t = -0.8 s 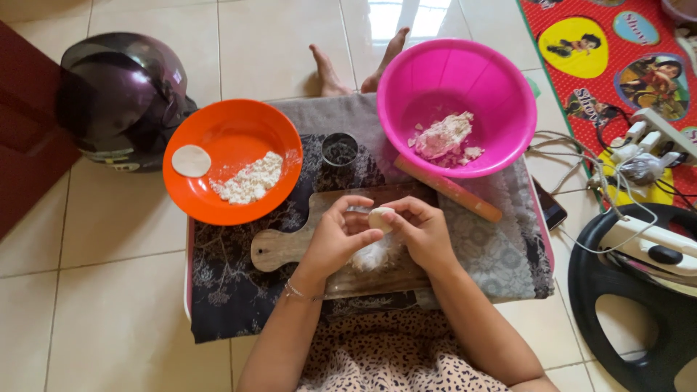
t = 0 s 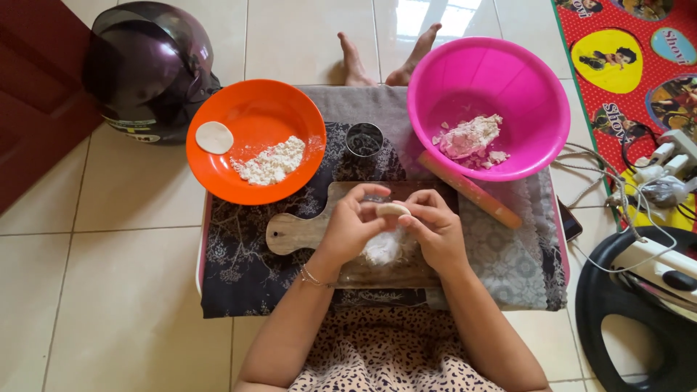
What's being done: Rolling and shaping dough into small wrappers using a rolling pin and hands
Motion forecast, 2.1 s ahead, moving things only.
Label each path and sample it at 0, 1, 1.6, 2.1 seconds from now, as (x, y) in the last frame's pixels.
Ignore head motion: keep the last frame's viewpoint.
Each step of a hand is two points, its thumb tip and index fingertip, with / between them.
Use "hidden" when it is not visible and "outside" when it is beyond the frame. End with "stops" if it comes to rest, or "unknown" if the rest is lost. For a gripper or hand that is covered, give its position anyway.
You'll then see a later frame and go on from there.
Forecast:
left hand: (392, 224)/(387, 190) (401, 229)/(391, 207) (398, 226)/(387, 192) (397, 230)/(393, 214)

